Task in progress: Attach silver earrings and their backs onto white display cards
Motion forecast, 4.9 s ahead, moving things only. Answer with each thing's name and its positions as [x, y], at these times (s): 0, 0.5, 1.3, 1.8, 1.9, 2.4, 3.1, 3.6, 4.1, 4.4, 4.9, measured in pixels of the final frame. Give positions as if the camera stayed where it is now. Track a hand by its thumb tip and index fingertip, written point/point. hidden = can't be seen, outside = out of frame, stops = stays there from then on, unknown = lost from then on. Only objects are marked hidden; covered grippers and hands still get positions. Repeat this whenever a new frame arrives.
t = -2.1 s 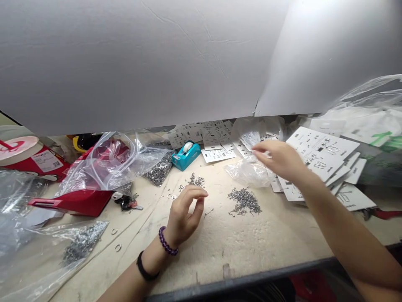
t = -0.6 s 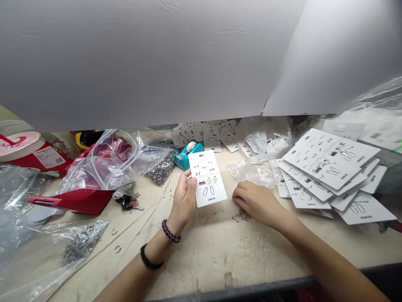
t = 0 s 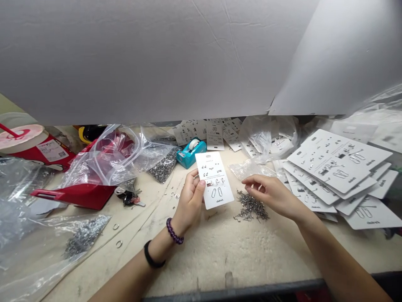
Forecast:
white earring display card: [214, 179] [216, 180] [221, 179] [221, 180] [221, 180] [223, 181] [210, 172] [213, 175] [211, 167] [218, 171] [227, 176]
left hand: [207, 179]/[204, 169] [207, 182]/[206, 171] [212, 187]/[207, 172] [213, 190]/[210, 175] [213, 191]/[210, 175] [215, 193]/[212, 177] [200, 175]/[197, 168] [205, 178]/[199, 168] [219, 188]/[205, 167] [223, 192]/[213, 170] [228, 199]/[220, 174]
right hand: [247, 188]/[241, 185] [248, 184]/[242, 181] [238, 192]/[234, 193] [235, 193]/[235, 190] [235, 193]/[235, 190] [235, 191]/[236, 187] [243, 200]/[240, 202] [247, 189]/[244, 191] [248, 188]/[246, 190] [242, 196]/[239, 194] [236, 196]/[232, 200]

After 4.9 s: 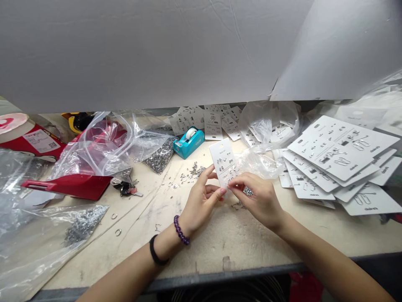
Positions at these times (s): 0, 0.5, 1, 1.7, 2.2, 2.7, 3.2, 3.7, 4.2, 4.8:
white earring display card: [225, 165] [227, 168] [224, 157] [185, 130] [170, 124] [181, 132] [202, 136] [209, 159] [189, 222] [184, 238]
left hand: [225, 188]/[217, 163] [224, 184]/[216, 161] [218, 175]/[214, 162] [186, 147]/[188, 145] [183, 143]/[187, 136] [189, 149]/[195, 145] [206, 155]/[208, 153] [211, 181]/[208, 176] [196, 230]/[200, 225] [187, 244]/[188, 238]
right hand: [233, 185]/[229, 189] [249, 170]/[247, 162] [234, 176]/[233, 172] [210, 172]/[207, 176] [207, 173]/[206, 177] [213, 157]/[214, 165] [216, 158]/[211, 163] [214, 175]/[206, 182] [200, 226]/[195, 235] [178, 256]/[190, 255]

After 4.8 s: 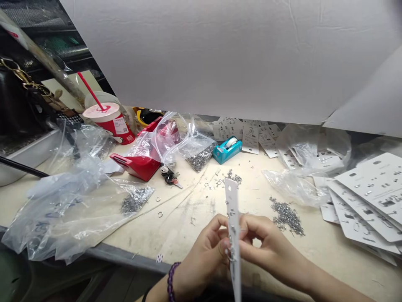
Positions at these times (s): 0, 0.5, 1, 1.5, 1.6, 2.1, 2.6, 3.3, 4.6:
white earring display card: [234, 235] [172, 211] [224, 192] [218, 170] [206, 163] [218, 171] [239, 183] [239, 188] [235, 194]
small silver earring: [244, 213] [244, 213] [244, 213] [244, 213] [244, 213] [247, 207] [251, 200] [252, 211] hidden
left hand: [239, 242]/[234, 237] [187, 216]/[192, 215] [234, 206]/[235, 203] [215, 187]/[211, 182] [204, 181]/[200, 177] [215, 189]/[210, 182] [233, 202]/[229, 197] [240, 206]/[229, 192] [237, 206]/[236, 198]
right hand: [230, 249]/[239, 253] [211, 178]/[209, 180] [251, 188]/[250, 194] [262, 193]/[260, 196] [263, 191]/[259, 192] [246, 214]/[245, 217] [256, 201]/[255, 204] [255, 208]/[252, 207] [253, 196]/[251, 200]

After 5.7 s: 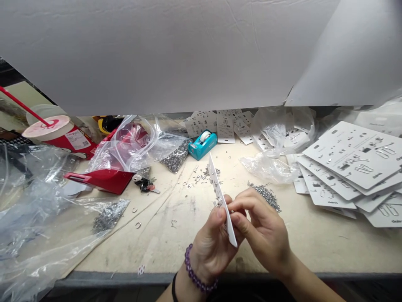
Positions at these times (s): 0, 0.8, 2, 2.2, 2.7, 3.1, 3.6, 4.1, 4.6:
white earring display card: [222, 200] [217, 205] [223, 209] [221, 211] [236, 209] [224, 197] [205, 157] [209, 166] [227, 177]
left hand: [223, 211]/[227, 202] [215, 218]/[219, 206] [226, 221]/[227, 210] [228, 225]/[224, 217] [250, 224]/[248, 213] [222, 208]/[223, 192] [215, 179]/[213, 160] [226, 180]/[232, 168] [229, 188]/[230, 173]
right hand: [232, 215]/[228, 212] [233, 219]/[231, 218] [233, 226]/[230, 220] [238, 226]/[235, 224] [248, 227]/[247, 233] [271, 163]/[267, 168] [270, 162]/[267, 168] [269, 163]/[270, 170] [278, 158]/[275, 162]

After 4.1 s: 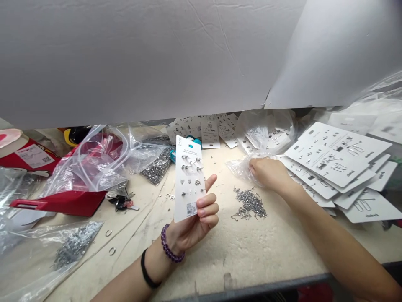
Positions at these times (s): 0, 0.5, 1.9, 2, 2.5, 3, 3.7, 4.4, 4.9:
white earring display card: [189, 179] [208, 190] [211, 205] [211, 205] [216, 206] [217, 208] [212, 207] [217, 206] [220, 203]
left hand: [206, 194]/[214, 178] [210, 202]/[212, 185] [213, 205]/[213, 206] [214, 205]/[214, 206] [218, 214]/[217, 210] [220, 218]/[219, 214] [218, 216]/[217, 213] [225, 218]/[223, 213] [224, 214]/[224, 210]
right hand: [254, 167]/[256, 173] [262, 163]/[259, 167] [224, 208]/[238, 209] [224, 209]/[240, 210] [226, 212]/[239, 221] [229, 217]/[239, 228] [227, 216]/[234, 223] [226, 218]/[235, 224] [229, 215]/[233, 222]

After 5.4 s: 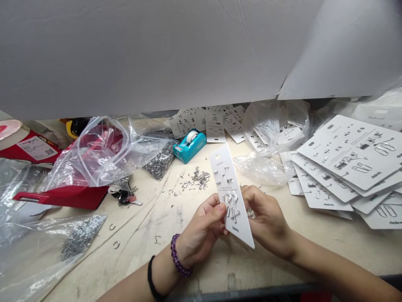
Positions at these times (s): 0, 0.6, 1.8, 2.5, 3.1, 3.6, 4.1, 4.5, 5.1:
white earring display card: [231, 195] [230, 224] [225, 227] [232, 243] [233, 246] [208, 223] [201, 217] [209, 225] [221, 236]
left hand: [227, 205]/[230, 205] [219, 192]/[231, 189] [220, 202]/[225, 207] [223, 216]/[223, 213] [224, 217]/[222, 214] [211, 197]/[212, 200] [209, 190]/[206, 193] [213, 197]/[210, 200] [225, 211]/[215, 214]
right hand: [235, 212]/[246, 217] [242, 215]/[257, 223] [237, 206]/[228, 201] [238, 218]/[232, 204] [235, 221]/[227, 215] [244, 220]/[241, 224] [231, 215]/[235, 221] [231, 211]/[231, 217] [227, 210]/[223, 216]

